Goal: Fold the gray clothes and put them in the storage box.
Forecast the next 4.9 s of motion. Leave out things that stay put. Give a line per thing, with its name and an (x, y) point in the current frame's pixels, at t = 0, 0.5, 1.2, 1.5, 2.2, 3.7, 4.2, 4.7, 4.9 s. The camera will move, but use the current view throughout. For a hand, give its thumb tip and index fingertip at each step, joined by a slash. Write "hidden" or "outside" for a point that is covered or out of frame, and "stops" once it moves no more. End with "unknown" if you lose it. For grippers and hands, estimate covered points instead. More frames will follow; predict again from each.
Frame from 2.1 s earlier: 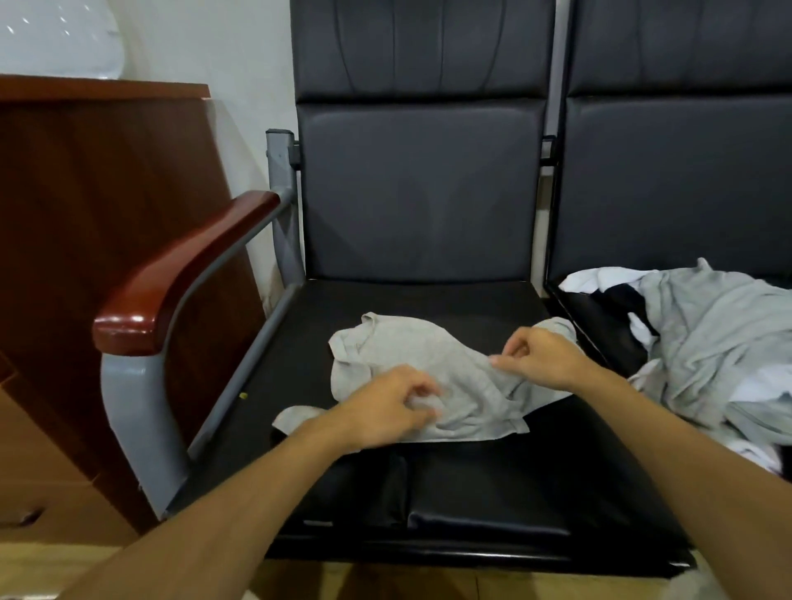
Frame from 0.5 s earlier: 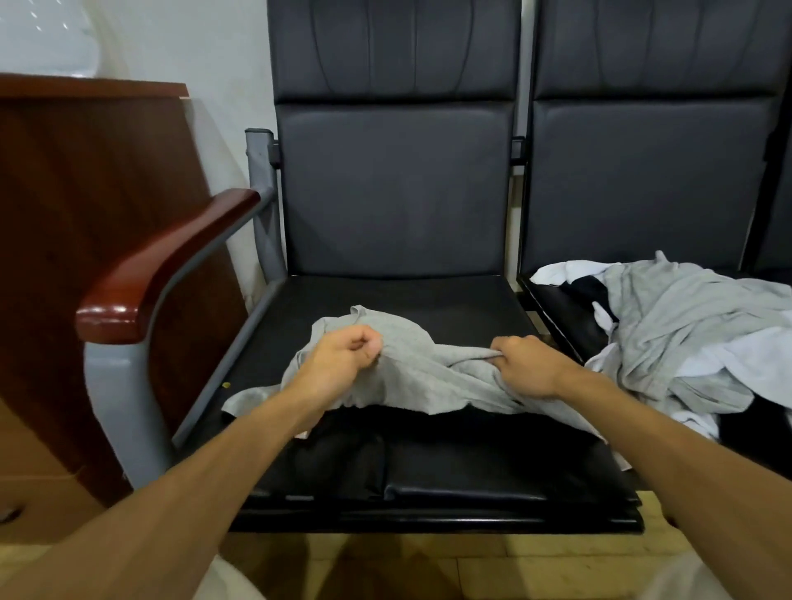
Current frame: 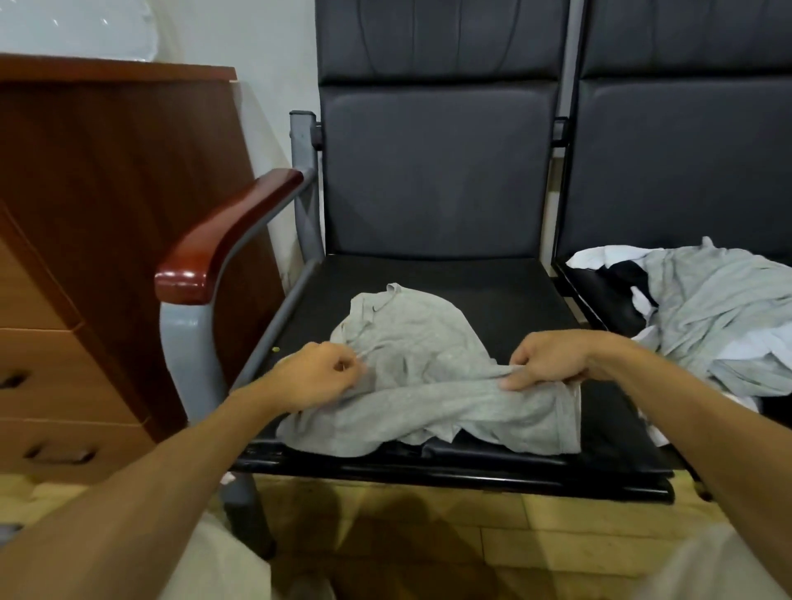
gray tank top: (423, 377) (428, 369) (447, 417) (433, 417) (443, 411) (452, 411) (451, 403) (447, 403) (443, 406)
left hand: (365, 370)/(351, 388) (375, 408)/(387, 403) (381, 431)/(390, 423) (361, 453)/(411, 429) (365, 332)/(359, 332) (358, 394)/(367, 391) (374, 320)/(370, 333) (333, 334)/(336, 340) (340, 327)/(342, 333)
right hand: (497, 384)/(515, 395) (483, 387)/(495, 374) (519, 392)/(516, 438) (487, 395)/(520, 414) (498, 343)/(490, 329) (557, 422)/(541, 406) (510, 341)/(517, 350) (551, 370)/(540, 351) (529, 377)/(534, 357)

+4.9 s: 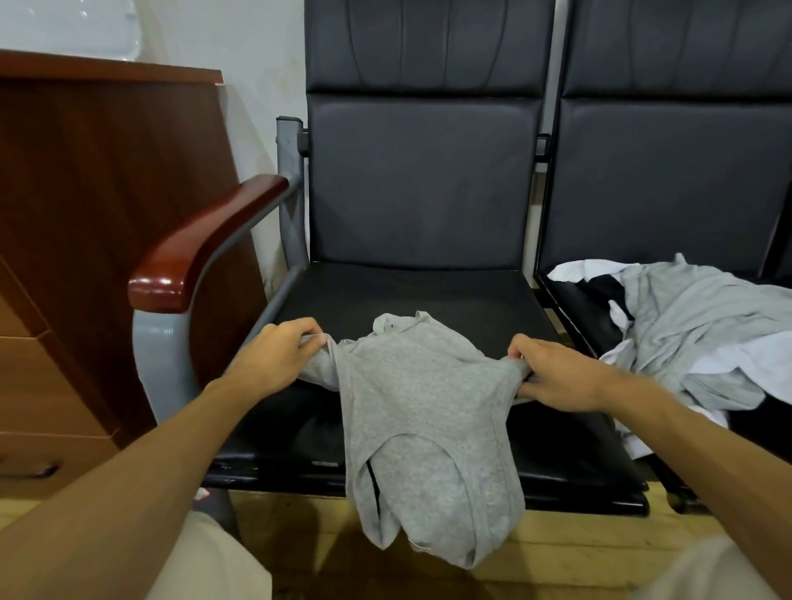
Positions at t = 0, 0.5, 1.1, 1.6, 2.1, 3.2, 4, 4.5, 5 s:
gray tank top: (424, 418) (413, 407) (446, 338) (496, 354) (427, 413) (414, 375) (420, 376) (417, 364) (414, 368)
left hand: (322, 337)/(325, 343) (294, 322)/(295, 337) (341, 173)/(353, 202) outside (243, 196)/(252, 209) (338, 261)/(339, 247) (344, 488)/(357, 447) (338, 377)/(331, 383) (273, 366)/(271, 377)
right hand: (511, 389)/(515, 369) (532, 362)/(520, 373) (551, 221)/(557, 244) outside (619, 199)/(620, 227) (494, 267)/(483, 264) (522, 493)/(504, 445) (544, 407)/(547, 418) (561, 369)/(558, 377)

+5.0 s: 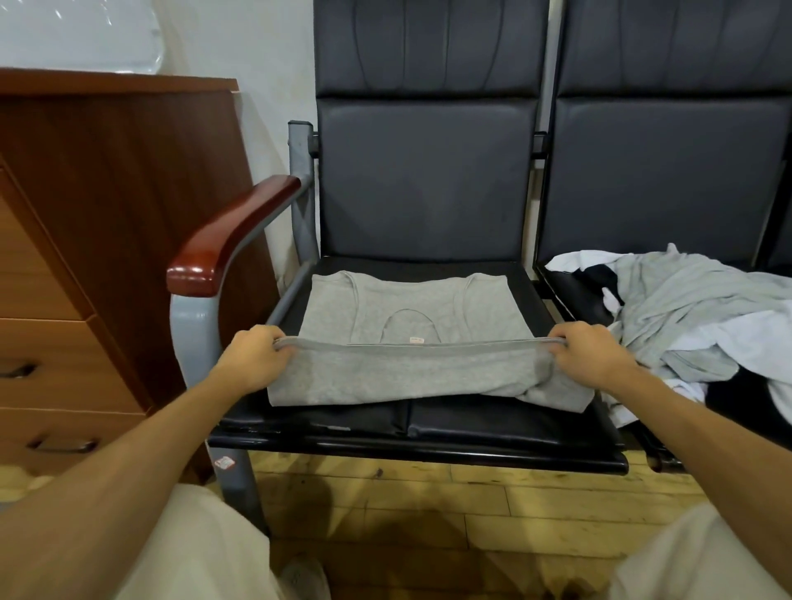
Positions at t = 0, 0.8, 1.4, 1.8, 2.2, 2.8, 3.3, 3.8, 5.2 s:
gray tank top: (417, 346) (413, 362) (410, 356) (409, 360) (409, 360) (409, 360) (417, 371) (468, 364) (429, 399)
left hand: (292, 344)/(290, 354) (298, 285)/(306, 295) (313, 277)/(315, 285) (319, 299)/(314, 273) (366, 374)/(372, 354) (312, 341)/(281, 318) (340, 317)/(335, 316) (448, 284)/(453, 286) (386, 347)/(345, 351)
right hand: (551, 346)/(548, 354) (510, 315)/(502, 322) (492, 296)/(492, 300) (480, 317)/(473, 304) (478, 364)/(472, 349) (446, 352)/(446, 353) (452, 330)/(446, 331) (575, 313)/(576, 293) (468, 368)/(496, 369)

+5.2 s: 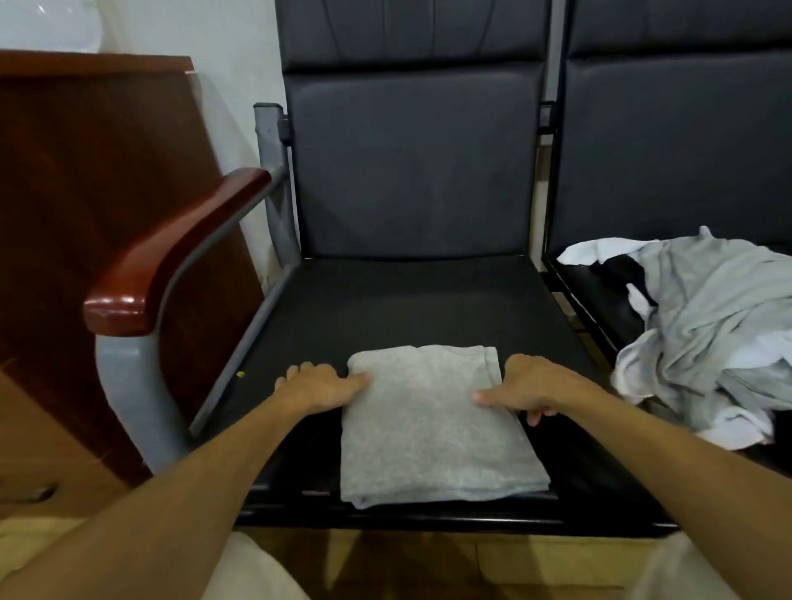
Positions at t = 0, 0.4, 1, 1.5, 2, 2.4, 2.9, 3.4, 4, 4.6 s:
gray tank top: (431, 427) (420, 408) (227, 360) outside outside outside hidden hidden hidden hidden
gray tank top: (715, 303) (715, 303) (715, 303) (715, 303) (715, 303) (715, 303) (715, 303) (715, 303) (690, 306) (670, 288)
left hand: (375, 374)/(330, 375) (373, 362)/(371, 358) (92, 279)/(113, 263) outside unknown
right hand: (475, 397)/(509, 397) (446, 364)/(459, 358) (248, 301)/(218, 270) outside outside outside (274, 387)/(276, 405) (612, 341)/(608, 352) (727, 335)/(738, 338) (783, 267)/(777, 263)

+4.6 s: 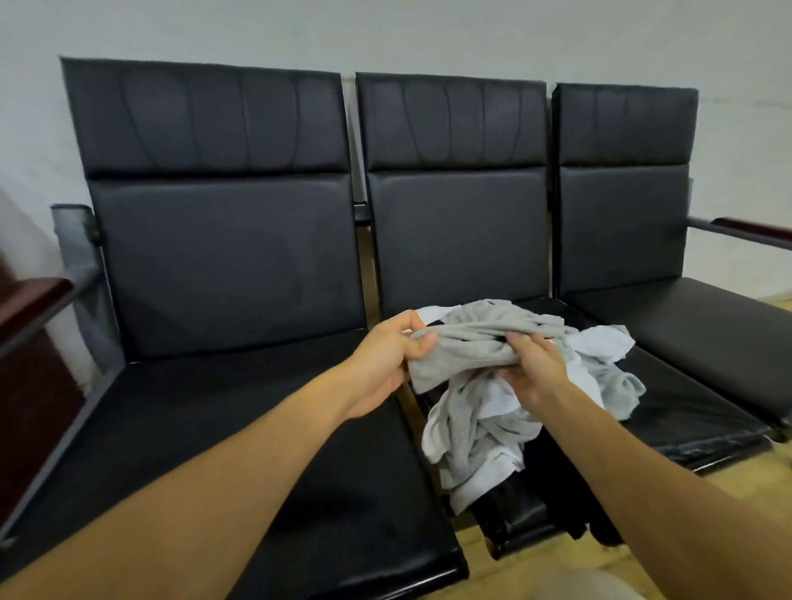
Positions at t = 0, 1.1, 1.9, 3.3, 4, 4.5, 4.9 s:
gray tank top: (476, 340) (241, 487) (249, 479) (242, 529) (238, 524) (235, 538) (231, 540)
left hand: (432, 340)/(422, 344) (141, 470)/(140, 458) (222, 459)/(232, 450) (166, 475)/(194, 466) (145, 446)/(158, 457) (84, 489)/(77, 466) (112, 569)/(141, 551)
right hand: (504, 336)/(504, 331) (315, 419)/(309, 433) (295, 413)/(290, 427) (318, 478)/(317, 472) (312, 482)/(309, 483) (331, 485)/(321, 479) (345, 494)/(324, 484)

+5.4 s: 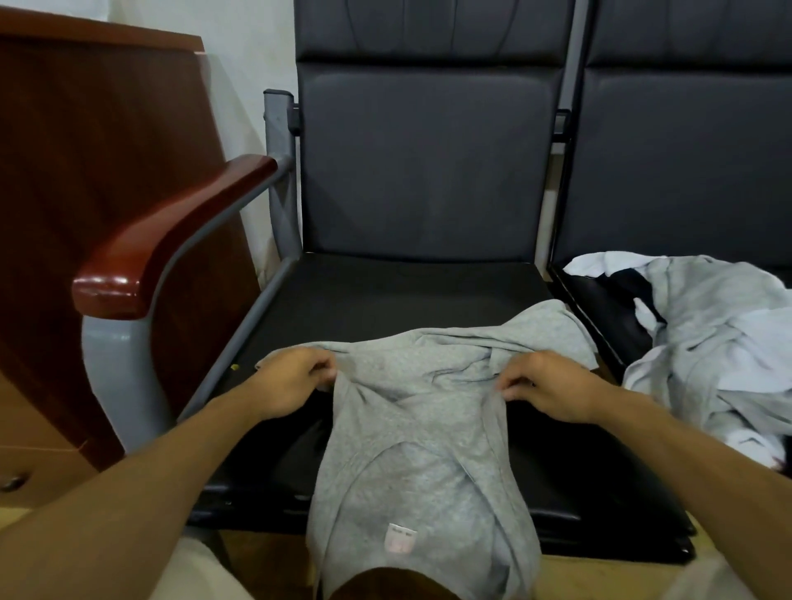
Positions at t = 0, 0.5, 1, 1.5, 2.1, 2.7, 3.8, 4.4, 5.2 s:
gray tank top: (423, 418) (423, 406) (423, 414) (497, 415) (506, 521) (444, 516) (411, 421) (421, 445) (429, 413)
left hand: (333, 369)/(330, 385) (309, 345)/(300, 365) (282, 353)/(280, 363) (288, 101)/(322, 136) (217, 138)/(235, 164) (305, 281)/(271, 278) (338, 293)/(325, 269) (366, 450)/(380, 416) (395, 411)/(386, 382)
right hand: (502, 392)/(495, 396) (519, 348)/(531, 358) (545, 366)/(550, 389) (701, 127)/(648, 181) outside/(760, 180) (608, 280)/(632, 302) (489, 295)/(487, 282) (493, 418)/(479, 412) (484, 474)/(474, 418)

